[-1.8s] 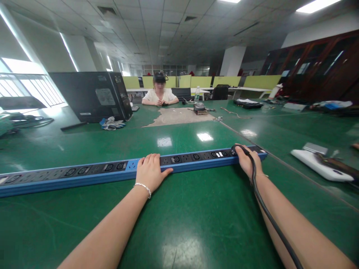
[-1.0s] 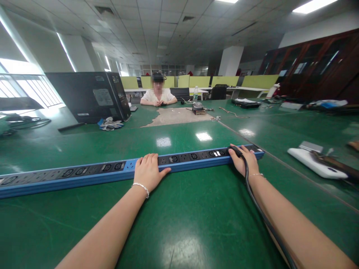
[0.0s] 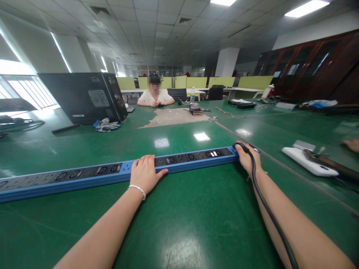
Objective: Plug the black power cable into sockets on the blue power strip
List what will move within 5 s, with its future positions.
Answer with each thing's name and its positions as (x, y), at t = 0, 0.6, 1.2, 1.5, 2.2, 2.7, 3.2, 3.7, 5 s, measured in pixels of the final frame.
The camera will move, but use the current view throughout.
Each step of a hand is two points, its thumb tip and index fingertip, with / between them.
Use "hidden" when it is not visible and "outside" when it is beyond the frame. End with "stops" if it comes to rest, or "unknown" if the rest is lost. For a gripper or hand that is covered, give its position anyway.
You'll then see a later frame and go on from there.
black power cable: (262, 196) (261, 197) (260, 202) (260, 198) (266, 190) (253, 191) (253, 188) (247, 188) (247, 191)

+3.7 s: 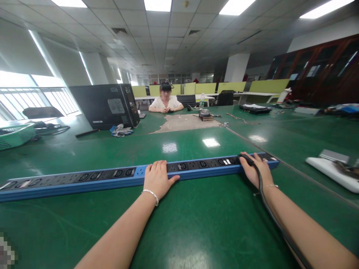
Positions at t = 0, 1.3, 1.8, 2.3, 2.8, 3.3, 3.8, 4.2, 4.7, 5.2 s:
black power cable: (265, 202) (266, 205) (265, 204) (283, 201) (265, 205) (280, 209) (240, 204) (230, 205) stops
right hand: (242, 159)/(240, 154) (241, 157)/(239, 155) (241, 158)/(240, 155) (260, 152)/(252, 150) (237, 151)/(234, 150) (248, 152)/(244, 152) (214, 157)/(212, 155) (212, 161)/(212, 157) stops

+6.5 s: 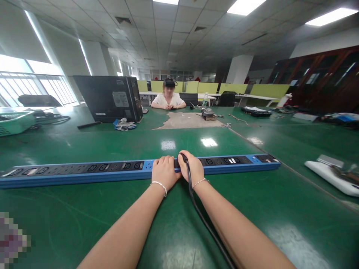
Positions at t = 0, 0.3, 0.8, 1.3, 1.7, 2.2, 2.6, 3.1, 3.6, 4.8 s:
black power cable: (195, 204) (185, 204) (183, 207) (184, 208) (182, 207) (183, 206) (174, 201) (132, 208) (138, 214) (139, 212)
left hand: (179, 168)/(174, 160) (175, 164)/(175, 161) (177, 166)/(182, 153) (180, 165)/(186, 158) (179, 166)/(187, 159) (180, 166)/(186, 159) (166, 150)/(167, 142) (147, 161)/(149, 155) (152, 167)/(153, 159) (152, 168)/(153, 160)
right hand: (180, 156)/(178, 155) (177, 157)/(177, 158) (179, 166)/(179, 156) (191, 176)/(183, 161) (192, 173)/(183, 162) (187, 173)/(184, 161) stops

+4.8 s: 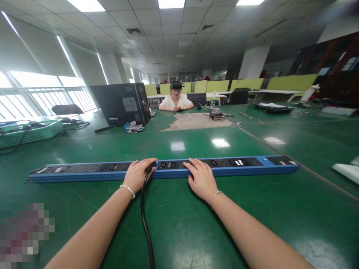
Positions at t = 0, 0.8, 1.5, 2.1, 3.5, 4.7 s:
black power cable: (142, 209) (115, 206) (103, 211) (107, 215) (107, 209) (137, 214)
left hand: (155, 168)/(157, 161) (121, 154)/(119, 147) (122, 164)/(122, 157) (125, 169)/(126, 162) (113, 160)/(112, 153) (155, 167)/(157, 160)

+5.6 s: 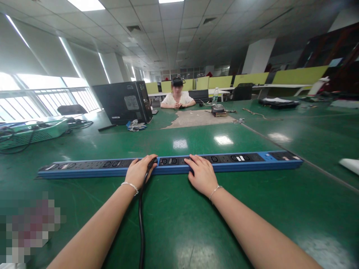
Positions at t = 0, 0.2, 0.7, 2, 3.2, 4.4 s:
black power cable: (140, 209) (140, 207) (141, 211) (171, 206) (173, 208) (181, 202)
left hand: (155, 164)/(157, 157) (156, 165)/(158, 158) (156, 163)/(157, 158) (188, 159)/(186, 153) (179, 165)/(179, 155) (186, 167)/(179, 156)
right hand: (192, 171)/(185, 160) (192, 171)/(185, 161) (192, 171)/(185, 161) (195, 170)/(191, 157) (182, 162)/(177, 158) (188, 153)/(184, 146)

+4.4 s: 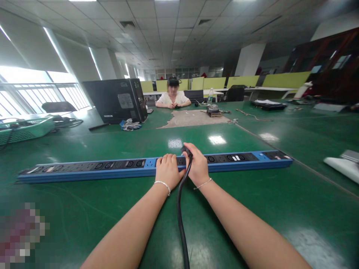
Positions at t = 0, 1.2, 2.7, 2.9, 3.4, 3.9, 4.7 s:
black power cable: (179, 203) (236, 209) (282, 208) (276, 209) (277, 207) (292, 208) (291, 209)
right hand: (186, 154)/(182, 146) (223, 161)/(217, 153) (254, 154)/(250, 149) (252, 156)/(248, 151) (253, 157)/(250, 150) (268, 152)/(267, 147) (265, 157)/(262, 150)

